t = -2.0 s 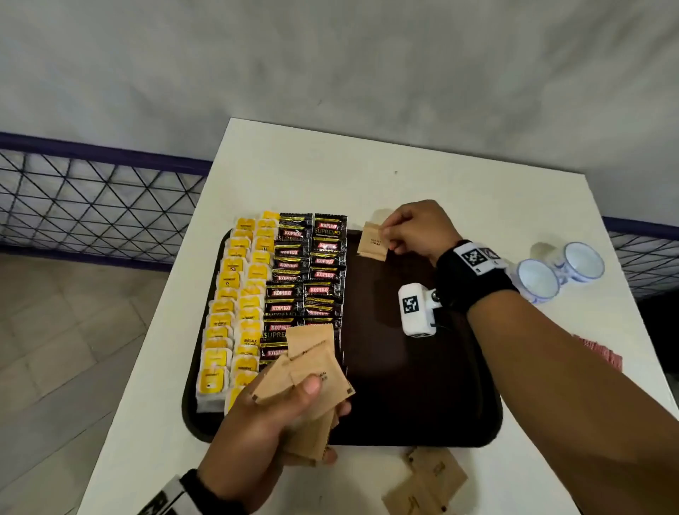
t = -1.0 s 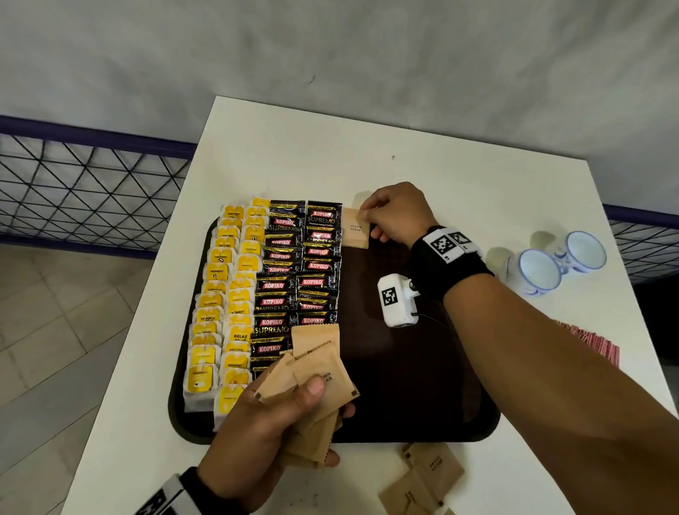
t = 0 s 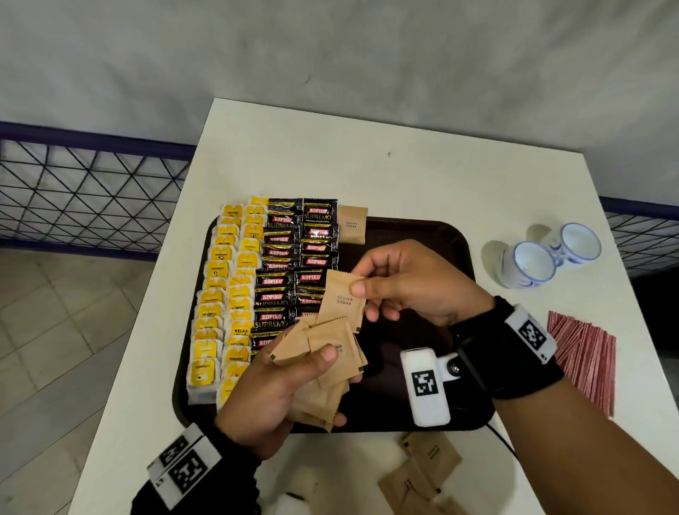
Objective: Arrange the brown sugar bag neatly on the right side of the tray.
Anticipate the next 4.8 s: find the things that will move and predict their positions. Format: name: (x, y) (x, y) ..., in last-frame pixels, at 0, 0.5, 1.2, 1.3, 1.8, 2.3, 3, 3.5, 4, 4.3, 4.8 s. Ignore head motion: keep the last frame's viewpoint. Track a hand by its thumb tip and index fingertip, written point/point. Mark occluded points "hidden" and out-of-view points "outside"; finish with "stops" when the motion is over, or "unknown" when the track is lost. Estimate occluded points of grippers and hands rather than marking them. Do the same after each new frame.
stack of brown sugar packets: (318, 370) (307, 375) (310, 379) (311, 380) (311, 370) (304, 356) (295, 360) (299, 366) (302, 358) (311, 366) (306, 365)
brown sugar packet: (343, 298) (355, 241) (347, 234) (347, 234) (340, 223) stops
brown sugar packet: hidden hidden hidden hidden (313, 347) (322, 313) (355, 248) (347, 244) (338, 235) stops
brown sugar packet: hidden hidden hidden hidden hidden hidden hidden hidden (304, 315) (318, 320) (329, 302)
left hand: (338, 356)/(343, 336) (328, 363)/(336, 345) (330, 368)/(336, 344) (327, 371)/(336, 345) (329, 354)/(336, 340) (323, 320)/(335, 313) (302, 338)/(323, 327) (310, 344)/(327, 337) (318, 346)/(329, 326) (333, 359)/(338, 324) (323, 358)/(328, 314)
right hand: (352, 291)/(353, 289) (381, 241)/(382, 234) (370, 231)/(372, 226) (370, 231)/(371, 227) (361, 237)/(367, 237) (336, 317)/(336, 296) (376, 250)/(379, 245) (373, 250)/(369, 245) (345, 262)/(349, 260) (327, 317)/(329, 309) (342, 297)/(342, 285)

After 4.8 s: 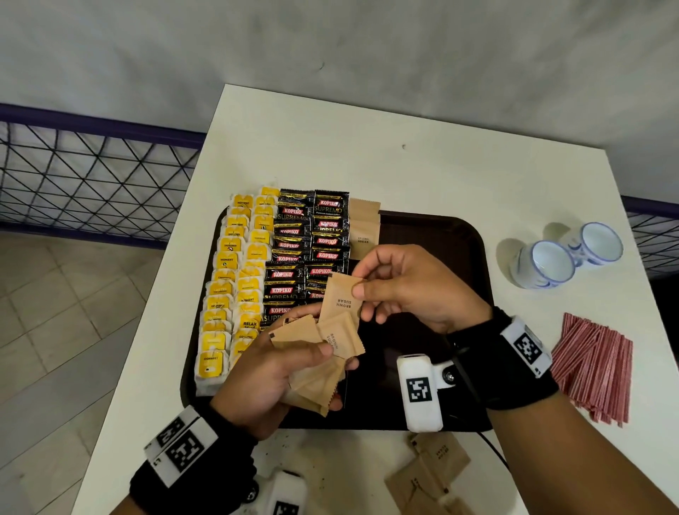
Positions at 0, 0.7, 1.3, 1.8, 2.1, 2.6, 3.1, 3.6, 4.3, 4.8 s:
stack of brown sugar packets: (316, 362) (304, 355) (305, 361) (305, 362) (305, 359) (304, 357) (302, 358) (300, 359) (310, 363) (314, 372)
brown sugar packet: (342, 298) (373, 285) (363, 253) (359, 250) stops
brown sugar packet: hidden hidden (326, 338) (324, 338) (324, 336) (332, 327) (328, 328) (327, 317) (321, 301) (369, 268)
left hand: (334, 355)/(340, 310) (325, 347)/(325, 303) (326, 356)/(327, 311) (328, 355)/(329, 312) (322, 353)/(329, 305) (322, 353)/(336, 304) (318, 350)/(328, 301) (318, 345)/(318, 306) (322, 325)/(340, 319) (335, 340)/(341, 324)
right hand: (354, 293)/(354, 280) (371, 288)/(367, 271) (376, 254)/(383, 246) (381, 252)/(380, 245) (370, 255)/(375, 248) (338, 336)/(333, 310) (335, 350)/(326, 311) (344, 315)/(347, 312) (341, 308)/(337, 297) (384, 268)/(390, 263)

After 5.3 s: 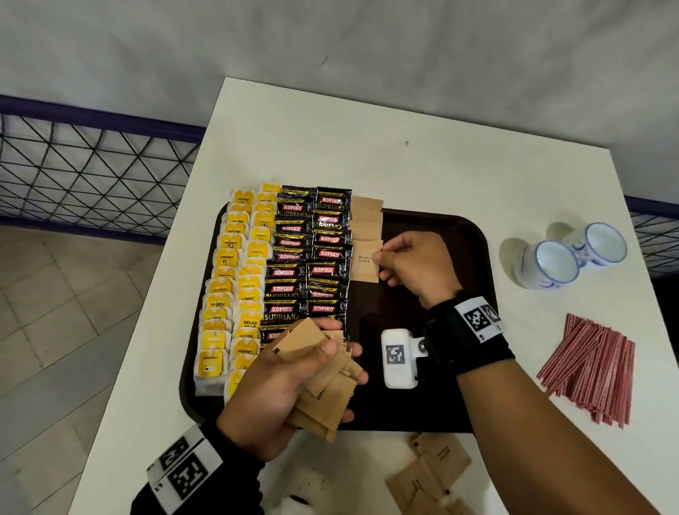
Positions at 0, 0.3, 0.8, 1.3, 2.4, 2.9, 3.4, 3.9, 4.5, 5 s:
stack of brown sugar packets: (317, 377) (320, 375) (322, 391) (313, 375) (303, 373) (303, 377) (306, 357) (317, 339) (319, 343) (311, 348)
brown sugar packet: hidden (304, 341) (339, 354) (338, 321) (367, 275) (364, 276) (364, 264) stops
brown sugar packet: hidden hidden hidden hidden hidden hidden hidden (334, 306) (369, 282) (381, 291)
left hand: (341, 347)/(348, 328) (336, 336)/(349, 328) (300, 302)/(361, 331) (329, 337)/(328, 318) (318, 342)/(331, 321) (307, 345)/(333, 323) (303, 333)/(327, 302) (321, 315)/(320, 292) (326, 336)/(323, 300) (317, 340)/(317, 305)
right hand: (376, 256)/(383, 255) (363, 267)/(367, 253) (338, 335)/(335, 315) (351, 324)/(324, 274) (378, 280)/(381, 272) (379, 279)/(381, 273) (358, 272)/(369, 268) (338, 328)/(343, 283) (385, 278)/(387, 267) (392, 285)/(386, 276)

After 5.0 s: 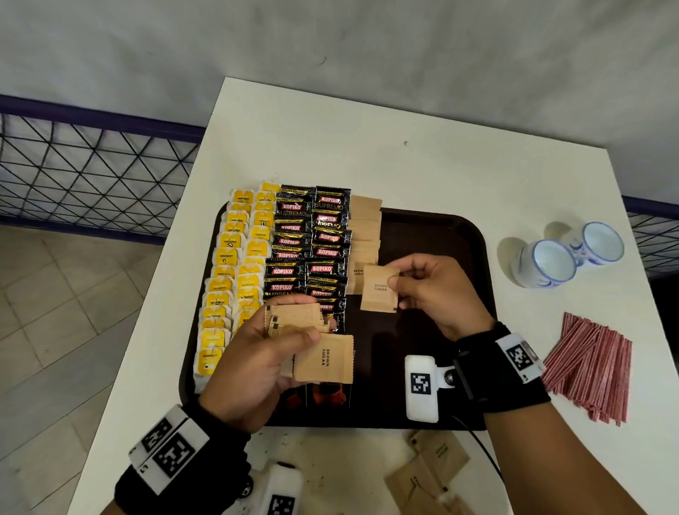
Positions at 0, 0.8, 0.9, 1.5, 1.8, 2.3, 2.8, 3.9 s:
stack of brown sugar packets: (310, 345) (310, 350) (310, 350) (291, 322) (302, 322) (294, 333) (292, 335) (299, 305)
brown sugar packet: (380, 289) (363, 285) (363, 285) (363, 269) stops
brown sugar packet: (325, 358) (324, 365) (326, 365) (333, 316) (356, 288) (365, 302) (364, 296) (361, 279)
brown sugar packet: hidden hidden hidden hidden hidden hidden (299, 346) (315, 317)
left hand: (315, 338)/(316, 303) (315, 341)/(317, 308) (316, 341)/(318, 309) (311, 306)/(309, 287) (311, 302)/(312, 286) (300, 312)/(304, 293) (297, 316)/(303, 297) (295, 288)/(312, 271)
right hand: (391, 283)/(385, 274) (369, 278)/(380, 270) (371, 277)/(381, 269) (348, 307)/(353, 301) (365, 299)/(367, 289) (380, 291)/(380, 288) (377, 283)/(378, 282) (319, 321)/(339, 314)

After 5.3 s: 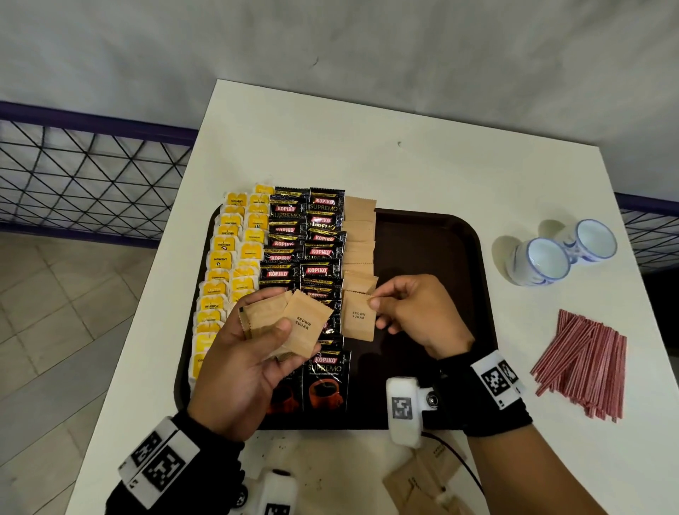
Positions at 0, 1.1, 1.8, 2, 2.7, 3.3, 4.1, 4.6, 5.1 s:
stack of brown sugar packets: (282, 323) (287, 325) (302, 328) (303, 334) (300, 337) (304, 335) (303, 338) (298, 344) (300, 343)
brown sugar packet: (359, 315) (358, 308) (358, 297) stops
brown sugar packet: (304, 323) (306, 327) (336, 310) (371, 302) (358, 323) (360, 315) stops
brown sugar packet: hidden hidden hidden (307, 335) (302, 335) (313, 328) (339, 329) (378, 337) (360, 338)
left hand: (289, 326)/(287, 291) (291, 330)/(292, 296) (319, 328)/(319, 296) (301, 343)/(310, 300) (297, 339)/(305, 305) (303, 338)/(307, 304) (311, 320)/(313, 304) (296, 350)/(308, 310) (303, 351)/(309, 308)
right hand: (372, 304)/(373, 302) (368, 290)/(376, 285) (350, 302)/(348, 296) (386, 296)/(381, 290) (373, 313)/(375, 310) (366, 292)/(377, 289) (345, 325)/(350, 314) (391, 328)/(390, 322) (373, 325)/(375, 323)

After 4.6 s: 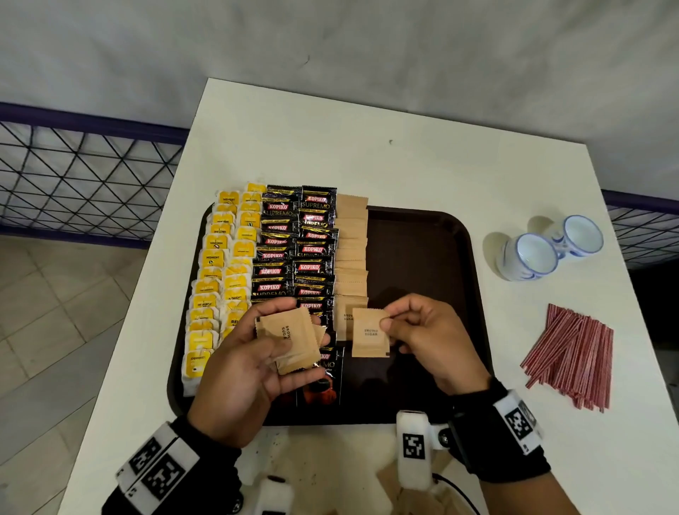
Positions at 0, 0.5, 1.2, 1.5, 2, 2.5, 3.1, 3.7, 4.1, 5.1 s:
stack of brown sugar packets: (291, 340) (292, 339) (304, 351) (306, 359) (313, 364) (337, 399) (305, 414) (301, 403) (307, 358) (306, 335)
brown sugar packet: (370, 332) (353, 334) (352, 329) (351, 327) stops
brown sugar packet: (291, 337) (293, 335) (331, 337) (333, 332) (379, 319) (368, 352) (357, 354) (355, 347) stops
brown sugar packet: hidden hidden hidden hidden (316, 364) (343, 402) (309, 419) (308, 410) (336, 379) (349, 378)
left hand: (289, 347)/(301, 306) (296, 347)/(301, 304) (321, 348)/(315, 314) (319, 348)/(317, 320) (308, 366)/(323, 333) (327, 403)/(360, 371) (300, 420)/(332, 381) (286, 408)/(321, 364) (313, 380)/(334, 338) (335, 343)/(323, 310)
right hand: (383, 323)/(383, 318) (365, 321)/(368, 319) (333, 340)/(336, 324) (348, 328)/(351, 317) (391, 309)/(392, 304) (375, 339)/(374, 336) (370, 332)/(376, 340) (346, 385)/(349, 405) (353, 356)/(349, 348) (353, 369)/(353, 360)

